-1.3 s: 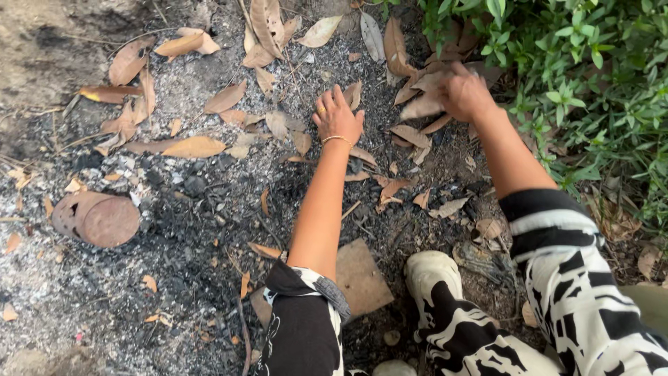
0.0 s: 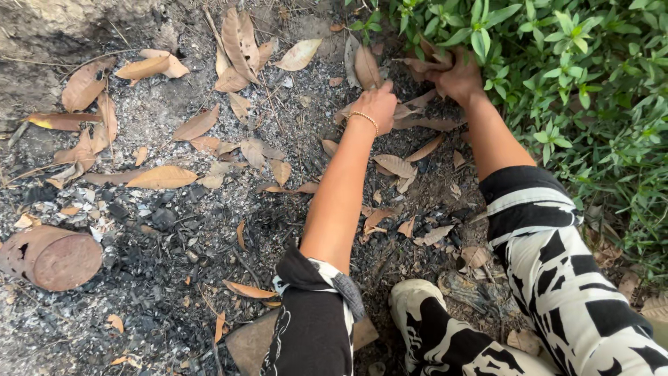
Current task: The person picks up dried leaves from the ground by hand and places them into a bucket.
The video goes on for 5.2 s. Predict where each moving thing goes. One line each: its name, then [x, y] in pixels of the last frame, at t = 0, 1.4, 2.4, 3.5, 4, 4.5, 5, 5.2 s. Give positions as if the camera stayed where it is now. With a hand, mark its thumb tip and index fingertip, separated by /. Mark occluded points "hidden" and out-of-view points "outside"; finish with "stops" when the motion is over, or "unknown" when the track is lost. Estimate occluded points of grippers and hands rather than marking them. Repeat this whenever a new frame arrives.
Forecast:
bunch of dried brown leaves: [428, 63] outside hidden hidden hidden hidden hidden hidden
pointed orange-brown leaf: [366, 68] hidden hidden [370, 113] [340, 137] [361, 137] [424, 181] [547, 273]
broad brown dried leaves: hidden hidden hidden [404, 134] [474, 134] [422, 156] [528, 180] [613, 253]
left hand: [385, 118]/[385, 110] outside [491, 269]/[492, 257] [363, 134]/[357, 131] [330, 152]/[330, 152] [353, 153]/[346, 148] [410, 190]/[403, 188] [501, 254]/[493, 247]
right hand: [426, 77]/[447, 47] outside unknown

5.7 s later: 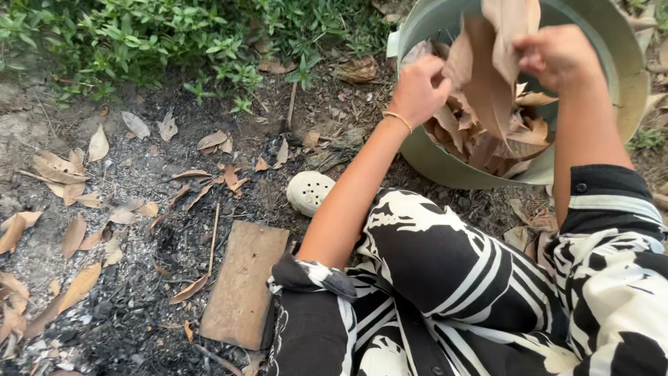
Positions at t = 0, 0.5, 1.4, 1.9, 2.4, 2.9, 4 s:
bunch of small dried leaves: hidden hidden [238, 178] [217, 150] [213, 150] [193, 170] [239, 180]
narrow orange leaf: [189, 289] [189, 289] [189, 289] [189, 289] [189, 289] [189, 289] [202, 272]
left hand: [443, 76]/[440, 72] [245, 103]/[247, 102] [180, 202]/[179, 196] [171, 189]/[174, 192] [206, 206]/[209, 204] [203, 200]/[207, 201] [197, 285]/[193, 281]
right hand: [521, 35]/[526, 37] [337, 40]/[344, 30] [242, 175]/[240, 168] [229, 150]/[226, 143] [226, 150]/[206, 134] [203, 173]/[198, 168] [249, 181]/[238, 175]

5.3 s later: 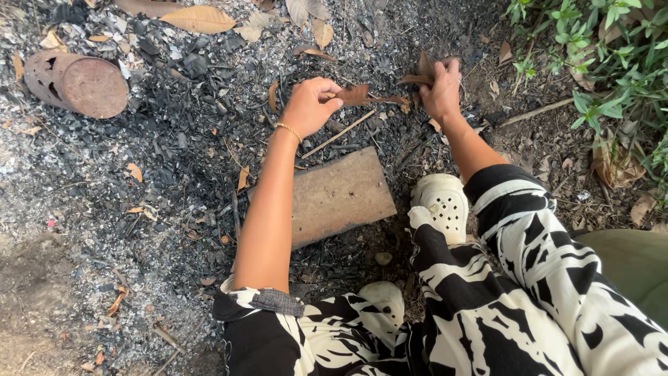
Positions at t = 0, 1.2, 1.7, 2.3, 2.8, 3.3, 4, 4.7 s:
bunch of small dried leaves: [421, 73] outside hidden hidden hidden hidden hidden hidden
yellow-orange oval leaf: [198, 19] [198, 19] [198, 19] [198, 19] [198, 19] [220, 21] outside [274, 6]
left hand: [340, 103]/[341, 95] outside [440, 123]/[444, 113] [230, 63]/[230, 57] [204, 36]/[200, 15] [208, 29]/[204, 16] outside [263, 15]/[265, 7]
right hand: [425, 88]/[433, 69] outside [554, 101]/[569, 66] outside outside outside outside outside

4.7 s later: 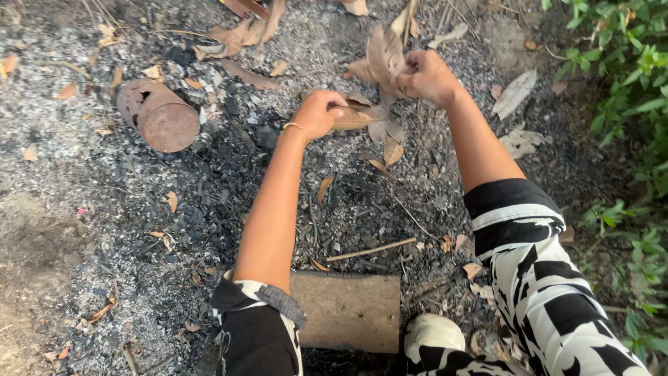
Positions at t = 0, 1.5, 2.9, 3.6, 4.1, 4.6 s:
bunch of large ribbed tan leaves: [386, 60] [388, 92] [455, 66] [531, 77] [522, 112] [594, 221]
yellow-orange oval leaf: [353, 115] [366, 144] [425, 100] [492, 90] [474, 141] [529, 233]
pale cream leaf: hidden [384, 146] [446, 126] [493, 116] [486, 167] [533, 263]
small brown leaf: [360, 71] [360, 71] [372, 99] [388, 130] [402, 162] [431, 165]
left hand: [340, 112]/[344, 106] [369, 132]/[364, 118] [364, 110]/[361, 88] [376, 134]/[378, 133] [394, 161]/[394, 158] [425, 172]/[423, 164]
right hand: [396, 82]/[400, 71] [370, 113]/[376, 106] [443, 87]/[447, 77] [507, 82]/[514, 81] [490, 133]/[497, 115] [542, 227]/[546, 211]

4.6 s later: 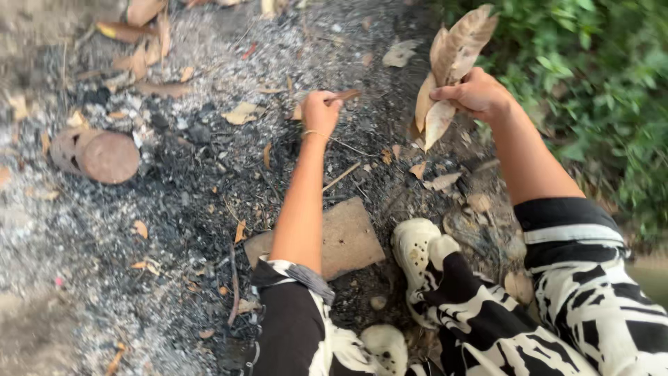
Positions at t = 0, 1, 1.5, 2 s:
bunch of large ribbed tan leaves: [454, 63] outside hidden hidden
yellow-orange oval leaf: [425, 101] outside hidden hidden
small brown leaf: [342, 96] outside hidden hidden
left hand: [339, 102]/[335, 97] outside outside [611, 295]/outside
right hand: [432, 93]/[433, 83] outside outside outside

